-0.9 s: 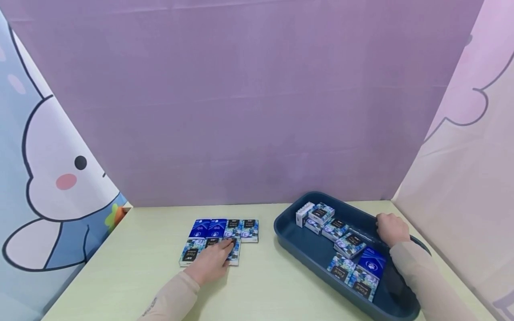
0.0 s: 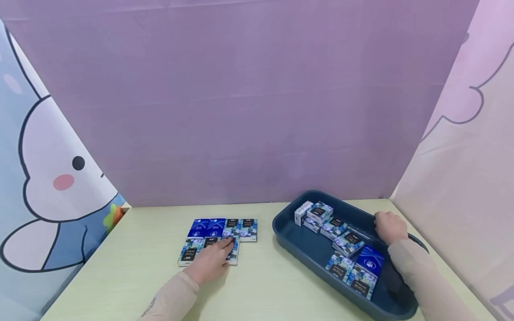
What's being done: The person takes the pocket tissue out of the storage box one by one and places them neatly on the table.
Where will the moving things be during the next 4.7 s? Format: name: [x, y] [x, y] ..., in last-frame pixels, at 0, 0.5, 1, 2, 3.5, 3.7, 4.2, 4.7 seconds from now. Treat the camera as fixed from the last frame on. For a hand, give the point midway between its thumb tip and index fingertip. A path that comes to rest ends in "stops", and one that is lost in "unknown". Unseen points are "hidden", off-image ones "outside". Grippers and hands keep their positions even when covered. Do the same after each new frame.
floral pocket tissue pack: [339, 267] [339, 267] [339, 267] [340, 270] [346, 271] [346, 270] [344, 255] [325, 245]
left hand: [229, 254] [259, 245] [322, 252] [341, 267] [351, 272] [349, 271] [348, 256] [328, 243]

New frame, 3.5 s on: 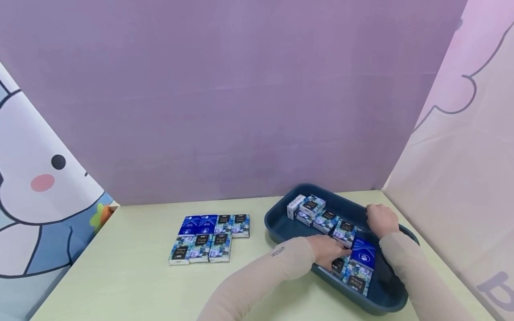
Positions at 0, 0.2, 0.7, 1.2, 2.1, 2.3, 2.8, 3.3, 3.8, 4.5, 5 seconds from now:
floral pocket tissue pack: [339, 264] [339, 263] [337, 248] [318, 239] [268, 234] [259, 236] [247, 252] [244, 255] [243, 252] [241, 249] [240, 248]
left hand: [344, 266] [342, 264] [340, 250] [321, 238] [271, 234] [262, 237] [250, 252] [247, 256] [244, 254] [241, 251] [241, 250]

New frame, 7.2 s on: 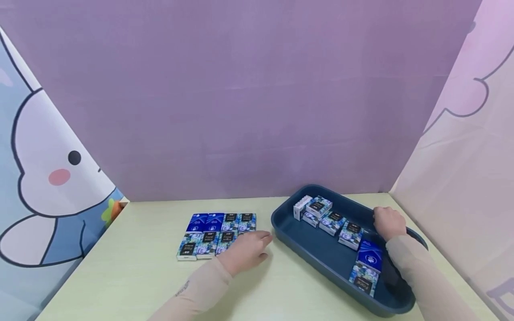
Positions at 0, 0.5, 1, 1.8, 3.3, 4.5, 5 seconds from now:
floral pocket tissue pack: [364, 280] [364, 280] [366, 281] [366, 282] [367, 280] [347, 253] [316, 246]
left hand: [269, 246] [330, 254] [362, 279] [364, 282] [372, 280] [352, 253] [319, 245]

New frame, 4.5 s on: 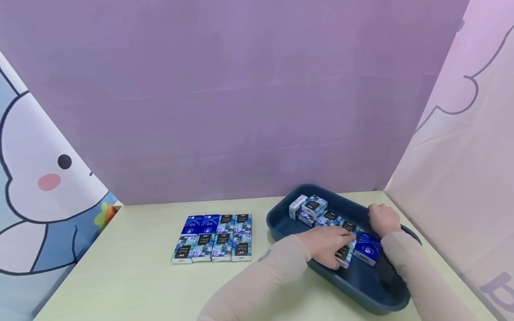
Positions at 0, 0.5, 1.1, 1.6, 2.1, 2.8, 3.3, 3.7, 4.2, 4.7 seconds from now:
floral pocket tissue pack: [343, 251] [312, 245] [274, 255] [233, 266] [209, 276] [192, 289] [182, 289] [178, 283] [178, 277] [178, 276]
left hand: [347, 252] [315, 244] [276, 252] [236, 262] [211, 274] [195, 289] [183, 289] [177, 285] [176, 281] [177, 280]

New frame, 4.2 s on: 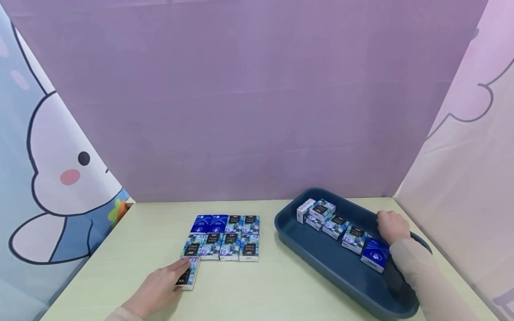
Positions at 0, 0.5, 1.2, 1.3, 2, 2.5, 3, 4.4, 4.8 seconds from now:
left hand: [184, 277] [185, 276] [188, 275] [193, 274] [288, 259] [353, 260] [364, 259] [383, 260] [381, 261]

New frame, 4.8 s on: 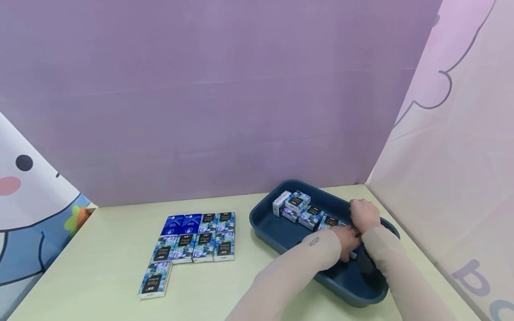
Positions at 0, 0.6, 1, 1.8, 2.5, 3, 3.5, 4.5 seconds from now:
dark blue pocket tissue pack: [351, 246] [349, 244] [346, 244] [310, 234] [239, 241] [205, 267] [185, 283] [184, 285]
left hand: [355, 249] [353, 249] [350, 246] [315, 233] [243, 240] [206, 266] [190, 284] [187, 286]

